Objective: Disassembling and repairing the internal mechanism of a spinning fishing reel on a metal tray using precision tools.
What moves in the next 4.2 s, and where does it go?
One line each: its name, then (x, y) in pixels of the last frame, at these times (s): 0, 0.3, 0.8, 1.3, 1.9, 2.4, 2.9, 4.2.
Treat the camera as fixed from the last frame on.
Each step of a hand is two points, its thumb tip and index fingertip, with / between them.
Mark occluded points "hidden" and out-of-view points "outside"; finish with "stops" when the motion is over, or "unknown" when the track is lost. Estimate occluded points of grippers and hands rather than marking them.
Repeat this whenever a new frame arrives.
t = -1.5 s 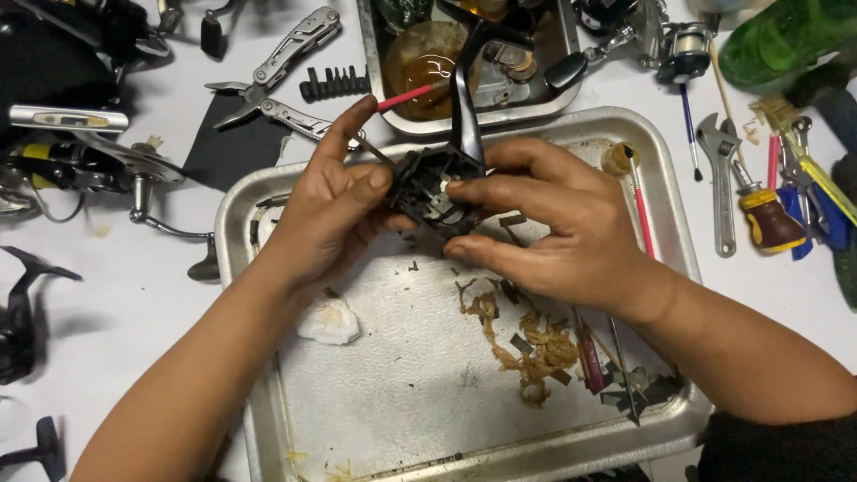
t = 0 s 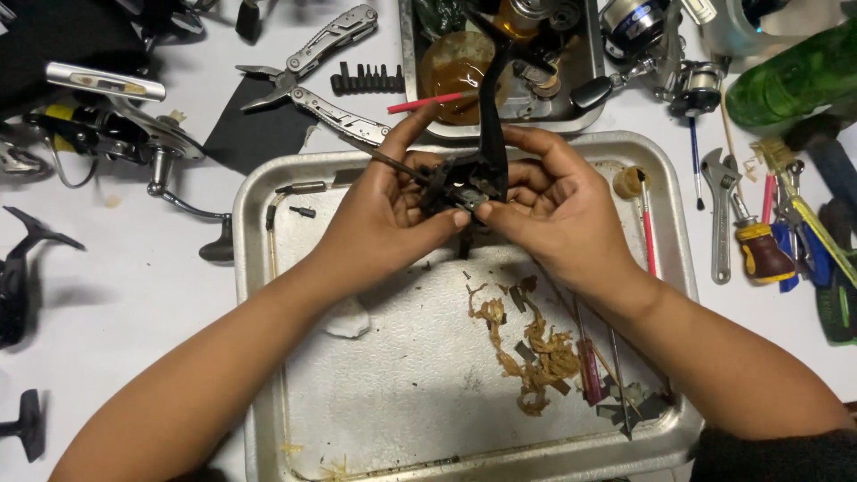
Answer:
black spinning reel body with shaft: (466, 185) (464, 185) (461, 178) (426, 163) (445, 175) (436, 173) (414, 155) (400, 148)
left hand: (466, 224)/(433, 103) (463, 221)/(454, 130) (455, 211)/(452, 137) (423, 186)/(417, 119) (439, 200)/(430, 122) (433, 191)/(414, 103) (411, 176)/(384, 106) (397, 160)/(380, 137)
right hand: (482, 214)/(498, 134) (475, 217)/(488, 141) (471, 216)/(479, 144) (607, 183)/(600, 151) (636, 228)/(635, 214) (700, 214)/(693, 193) (505, 249)/(494, 235) (452, 237)/(443, 225)

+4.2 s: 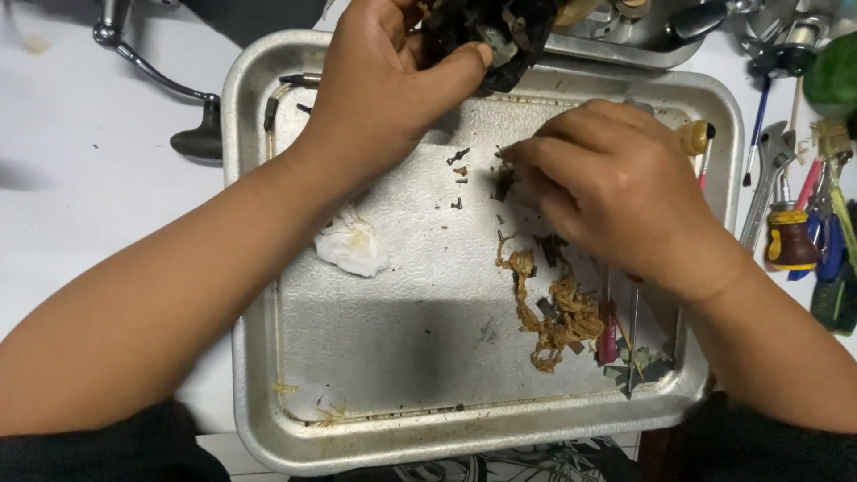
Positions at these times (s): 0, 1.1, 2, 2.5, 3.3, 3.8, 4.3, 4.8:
black spinning reel body with shaft: (493, 29) (507, 26) (522, 48) (521, 51) (517, 58) (512, 64) (532, 68) (532, 74)
tiny screw: (499, 151) (647, 141) (583, 142) (544, 95) hidden hidden hidden hidden
left hand: (484, 47)/(469, 6) (504, 67)/outside (517, 86)/outside (515, 96)/outside (526, 112)/outside (530, 105)/(542, 26) (527, 112)/outside (522, 103)/outside
right hand: (517, 167)/(510, 150) (655, 152)/(655, 129) (606, 144)/(595, 125) (562, 99)/(555, 97) (537, 111)/(548, 65) (531, 118)/(551, 38) (534, 99)/(565, 94) (647, 71)/(679, 63)

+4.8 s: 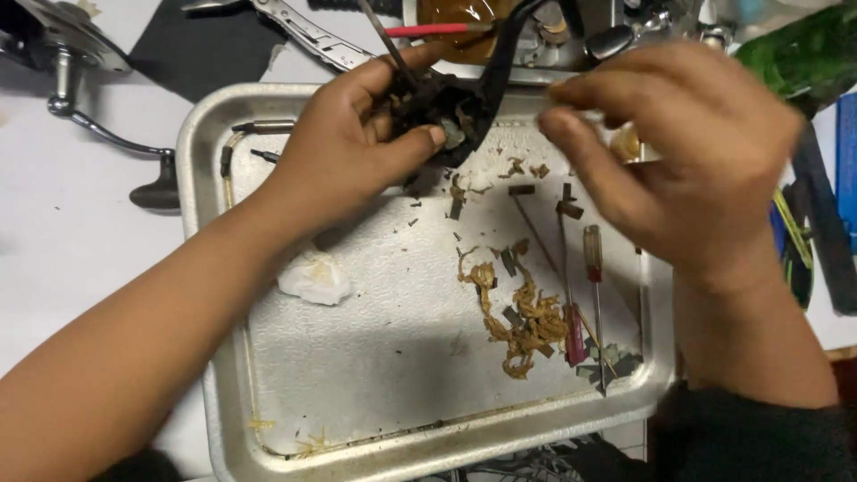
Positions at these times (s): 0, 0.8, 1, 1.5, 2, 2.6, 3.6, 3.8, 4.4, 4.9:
clear-handled screwdriver with red collar: (597, 309) (597, 309) (605, 306) (618, 313) (728, 150) (626, 155) (562, 195) (563, 193) (577, 185) (581, 179)
left hand: (441, 141)/(439, 49) (436, 124)/(439, 45) (438, 125)/(440, 46) (437, 138)/(429, 55) stops
right hand: (537, 108)/(564, 99) (579, 321)/(585, 305) (604, 305)/(617, 279) (619, 276)/(633, 225) outside/(855, 138) (709, 180)/(775, 136) (594, 226)/(665, 195) (570, 233)/(695, 214) (617, 230)/(728, 238) (655, 198)/(747, 209)

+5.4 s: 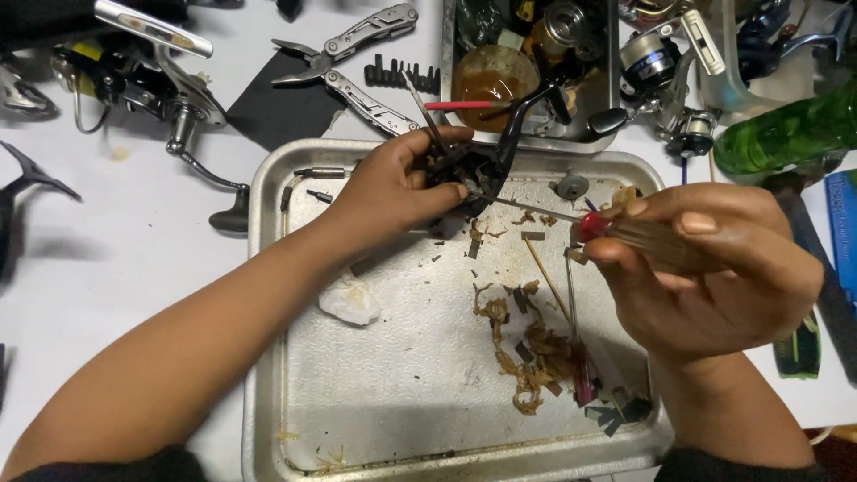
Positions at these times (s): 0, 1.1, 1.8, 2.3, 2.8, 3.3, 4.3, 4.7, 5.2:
black spinning reel body with shaft: (470, 177) (475, 192) (472, 193) (471, 193) (471, 194) (471, 194) (471, 189) stops
clear-handled screwdriver with red collar: (581, 222) (570, 213) (568, 211) (564, 214) (572, 215) (570, 221) (568, 219) (569, 221) (569, 211)
left hand: (462, 198)/(467, 139) (467, 203)/(477, 156) (463, 201)/(475, 161) (462, 202)/(473, 163) (461, 206)/(471, 163) (462, 205)/(471, 164) (459, 201)/(470, 158) stops
right hand: (595, 242)/(701, 229) (581, 229)/(652, 206) (583, 207)/(657, 179) (632, 201)/(678, 186) (642, 203)/(678, 195) (609, 219)/(669, 212) (586, 220)/(639, 213) (586, 226)/(627, 214) (585, 213)/(632, 202)

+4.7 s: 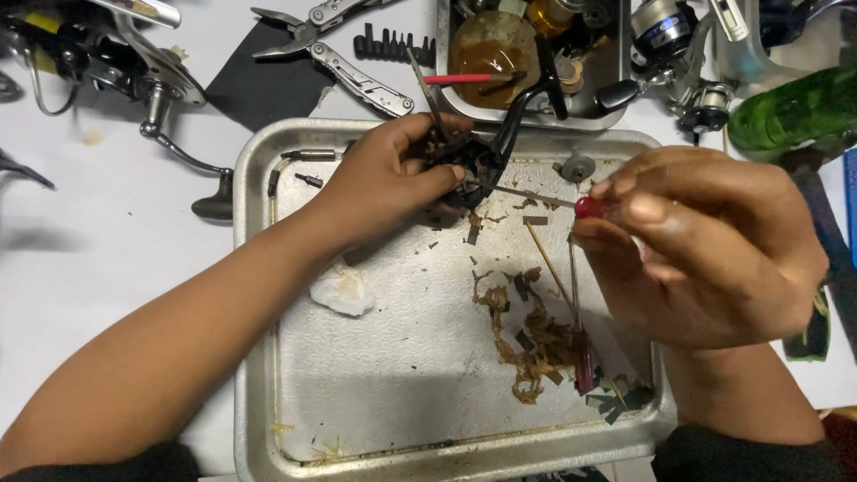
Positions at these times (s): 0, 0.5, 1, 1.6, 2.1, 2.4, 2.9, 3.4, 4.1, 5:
black spinning reel body with shaft: (467, 167) (468, 165) (455, 150) (453, 143) (453, 151) (464, 165) (478, 192) (499, 159) (492, 156) (483, 183)
clear-handled screwdriver with red collar: (576, 206) (577, 195) (751, 215) (651, 306) (589, 362) (558, 390) stops
left hand: (458, 179)/(469, 130) (458, 178)/(469, 128) (450, 155)/(458, 107) (463, 172)/(456, 108) (459, 186)/(458, 82) (465, 203)/(466, 97) (465, 227)/(500, 126) (448, 134)/(448, 84) (467, 188)/(486, 115) (474, 180)/(489, 144)
right hand: (595, 211)/(642, 199) (594, 197)/(651, 186) outside/(856, 147) (646, 260)/(640, 198) (524, 385)/(495, 351) (527, 343)/(525, 302) (501, 214)/(500, 172) (525, 179)/(531, 142) (512, 183)/(523, 158) (555, 164)/(552, 169)

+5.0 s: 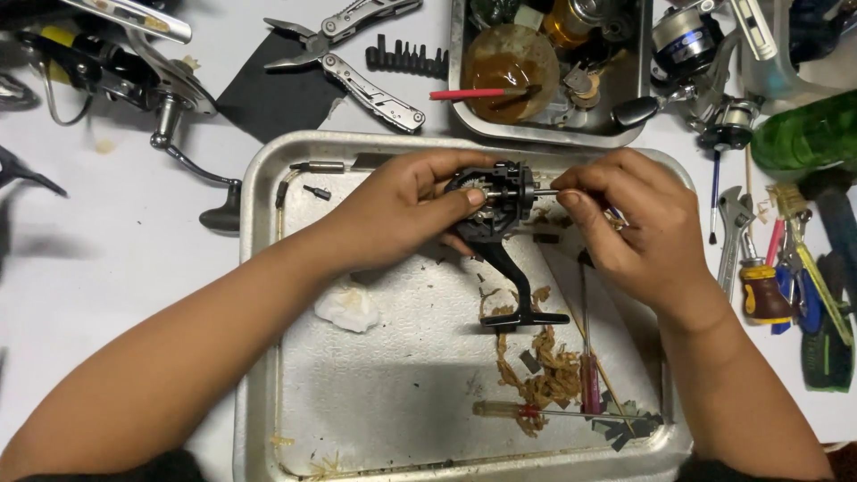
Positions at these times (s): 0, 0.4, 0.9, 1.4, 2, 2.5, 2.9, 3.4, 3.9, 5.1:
left hand: (482, 202)/(499, 163) (475, 200)/(500, 164) (480, 203)/(494, 164) (467, 177)/(501, 162) (460, 185)/(499, 163) (467, 210)/(495, 172) (473, 209)/(493, 167) (472, 212)/(491, 173) (472, 218)/(493, 176) (466, 206)/(488, 173)
right hand: (567, 187)/(564, 191) (562, 192)/(556, 190) (566, 192)/(564, 191) (570, 192)/(566, 195) (563, 185)/(555, 183) (554, 190)/(552, 191) (560, 189)/(558, 189) (556, 189)/(553, 190) (557, 193)/(553, 190) (548, 200)/(548, 196)

